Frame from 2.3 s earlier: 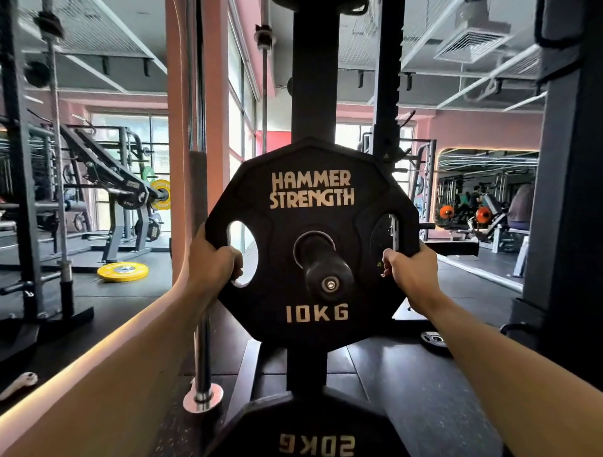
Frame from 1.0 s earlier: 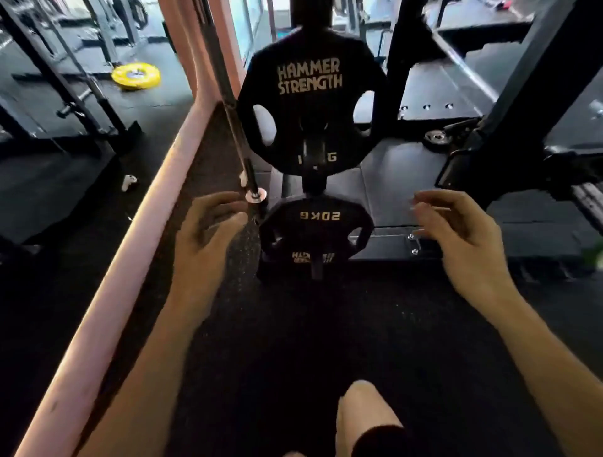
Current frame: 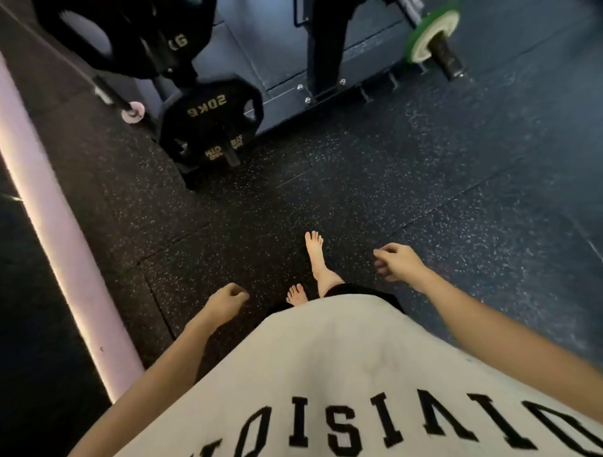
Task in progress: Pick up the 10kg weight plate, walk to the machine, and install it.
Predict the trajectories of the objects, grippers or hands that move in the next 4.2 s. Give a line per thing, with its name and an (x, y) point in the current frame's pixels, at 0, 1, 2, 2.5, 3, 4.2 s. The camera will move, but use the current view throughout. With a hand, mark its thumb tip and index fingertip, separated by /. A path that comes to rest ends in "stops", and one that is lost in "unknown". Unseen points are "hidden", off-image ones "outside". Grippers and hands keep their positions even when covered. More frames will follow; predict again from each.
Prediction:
left hand: (245, 294)/(246, 295) (505, 253)/(500, 254) outside unknown
right hand: (375, 251)/(375, 256) (580, 376)/(576, 377) outside outside outside outside

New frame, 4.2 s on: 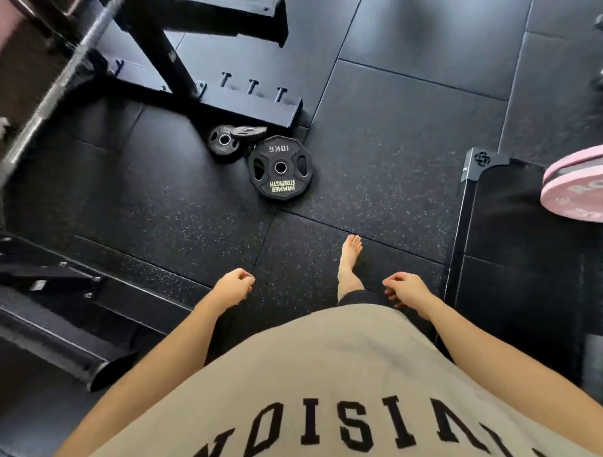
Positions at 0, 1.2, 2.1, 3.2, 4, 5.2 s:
black 10kg weight plate: (280, 168) (280, 168) (281, 168) (202, 13) (84, 92) hidden
left hand: (238, 273)/(240, 277) (236, 162)/(237, 165) (257, 169)/(255, 168) (145, 55)/(127, 35) (112, 246)/(72, 247) unknown
right hand: (385, 285)/(383, 289) (308, 136)/(309, 140) (305, 165)/(312, 168) outside (69, 17)/outside unknown

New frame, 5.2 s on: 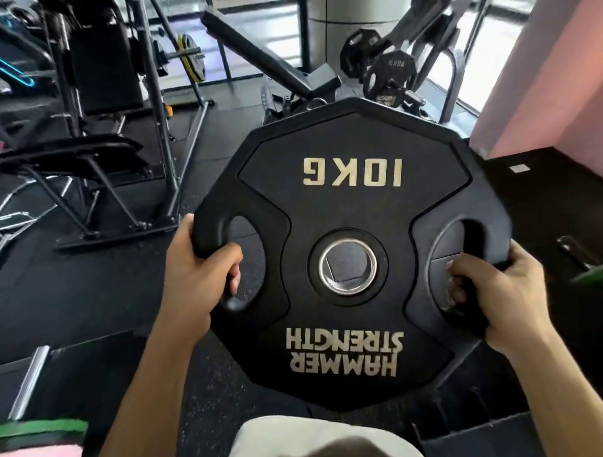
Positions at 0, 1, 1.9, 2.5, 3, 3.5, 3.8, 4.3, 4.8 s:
black 10kg weight plate: (348, 262) (447, 45) (553, 11) outside outside outside outside outside outside
left hand: (234, 255)/(222, 244) (401, 55)/(402, 42) (526, 10)/outside outside outside outside outside outside outside
right hand: (449, 265)/(473, 261) (492, 70)/(501, 56) (586, 34)/(592, 23) outside outside outside outside outside outside

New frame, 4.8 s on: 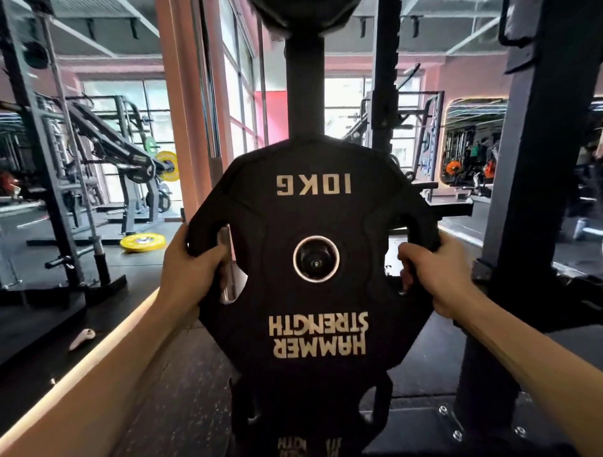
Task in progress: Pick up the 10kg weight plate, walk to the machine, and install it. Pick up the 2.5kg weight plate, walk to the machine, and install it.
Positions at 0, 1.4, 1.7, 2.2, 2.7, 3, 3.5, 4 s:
black 10kg weight plate: (316, 258) (312, 237) (312, 237) (312, 228) (309, 232) (309, 232) (309, 232) hidden
left hand: (227, 256)/(222, 231) (248, 242)/(244, 232) (253, 247)/(243, 235) (254, 277)/(232, 256) outside unknown
right hand: (401, 257)/(409, 254) (374, 241)/(373, 243) (373, 238)/(377, 240) (375, 276)/(392, 276) outside unknown

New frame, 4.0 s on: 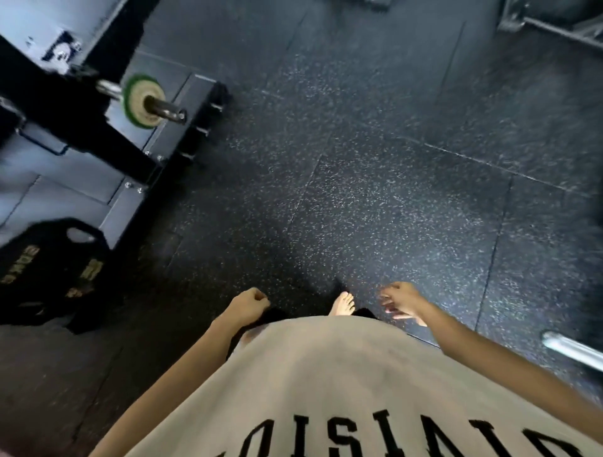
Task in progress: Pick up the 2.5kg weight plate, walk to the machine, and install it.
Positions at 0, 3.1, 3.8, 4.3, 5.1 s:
left hand: (265, 301)/(265, 300) outside outside outside (65, 58)/(69, 65)
right hand: (381, 294)/(382, 299) outside outside outside (53, 50)/(61, 52)

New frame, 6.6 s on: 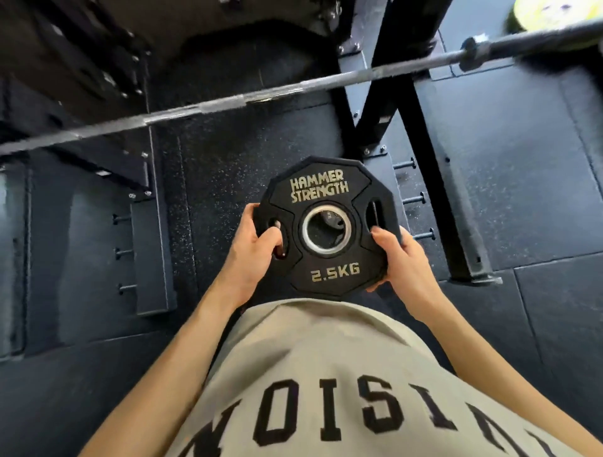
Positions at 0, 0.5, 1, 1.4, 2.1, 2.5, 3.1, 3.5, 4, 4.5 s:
small black 2.5kg weight plate: (326, 229) (224, 416) outside outside outside outside outside outside outside outside
left hand: (276, 232)/(277, 214) outside outside outside outside outside outside outside outside outside
right hand: (375, 229)/(369, 235) (262, 352)/(258, 355) outside outside outside outside outside outside outside outside

